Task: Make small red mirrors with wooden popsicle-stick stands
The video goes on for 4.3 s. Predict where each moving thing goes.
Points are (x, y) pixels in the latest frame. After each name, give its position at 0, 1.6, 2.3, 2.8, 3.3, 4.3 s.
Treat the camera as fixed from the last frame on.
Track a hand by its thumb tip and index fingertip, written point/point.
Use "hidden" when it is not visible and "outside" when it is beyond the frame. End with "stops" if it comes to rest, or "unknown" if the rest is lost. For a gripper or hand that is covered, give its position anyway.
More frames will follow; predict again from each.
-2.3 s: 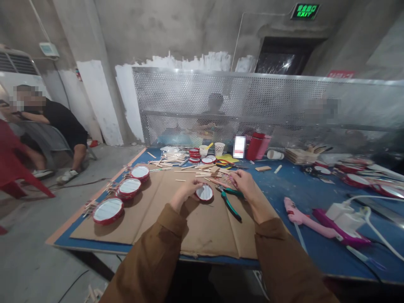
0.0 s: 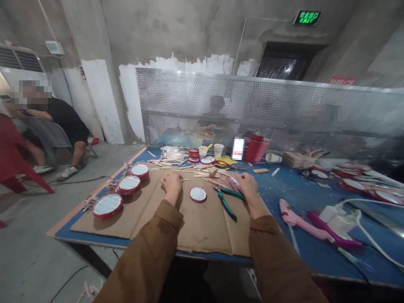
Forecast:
left hand: (180, 179)/(181, 180) (194, 174)/(194, 177) (191, 174)/(193, 177) unknown

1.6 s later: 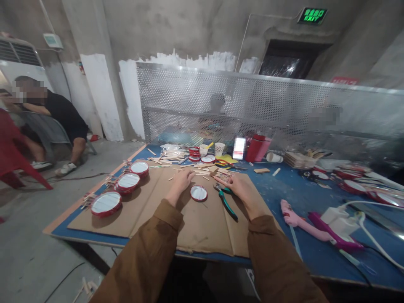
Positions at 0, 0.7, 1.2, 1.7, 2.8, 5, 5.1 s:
pink hot glue gun: (297, 221) (297, 221) (297, 221) (297, 221) (297, 221) hidden (212, 184)

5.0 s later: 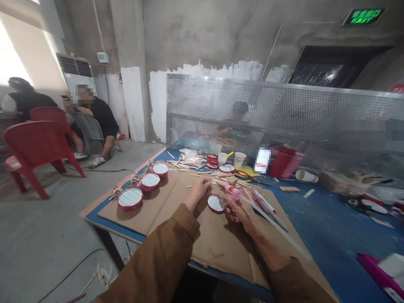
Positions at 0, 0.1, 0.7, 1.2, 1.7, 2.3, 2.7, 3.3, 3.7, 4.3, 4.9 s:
pink hot glue gun: hidden (233, 196) (233, 195) (233, 194) (233, 195) (233, 195) (234, 195) (241, 196) (269, 212) (326, 244) (326, 244)

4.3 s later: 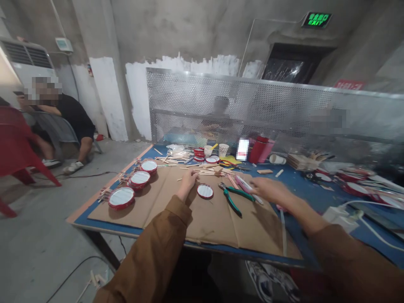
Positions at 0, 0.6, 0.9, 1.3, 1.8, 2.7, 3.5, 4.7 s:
small round red-rimmed mirror: (205, 192) (204, 190) (201, 193) (200, 193) (197, 190) stops
left hand: (196, 176)/(198, 176) (198, 176)/(199, 177) (196, 173)/(197, 175) (196, 171)/(197, 173) (193, 170)/(195, 173) (183, 172)/(184, 174) (205, 175)/(204, 179) (172, 164)/(177, 166)
right hand: (248, 188)/(253, 185) (198, 194)/(207, 185) (198, 201)/(203, 187) (196, 199)/(201, 185) (197, 185)/(200, 179) (205, 180)/(203, 181) (211, 172)/(210, 177) (197, 175)/(196, 177)

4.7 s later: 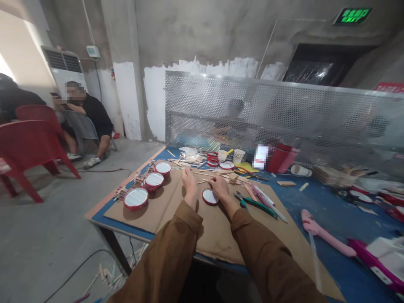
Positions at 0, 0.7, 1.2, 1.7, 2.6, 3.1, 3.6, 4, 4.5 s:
wooden popsicle stick: hidden hidden hidden hidden hidden (242, 178) (239, 182) (235, 188) (226, 196)
right hand: (211, 181)/(209, 183) (212, 180)/(209, 183) (205, 196)/(208, 187) (209, 192)/(212, 186) (240, 179)/(242, 182) (244, 183)/(247, 178) unknown

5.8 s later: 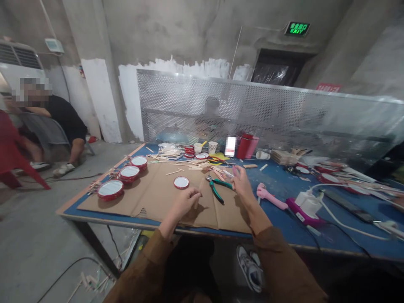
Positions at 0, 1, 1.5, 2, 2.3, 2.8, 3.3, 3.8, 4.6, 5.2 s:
left hand: (200, 195)/(201, 198) (205, 199)/(201, 205) stops

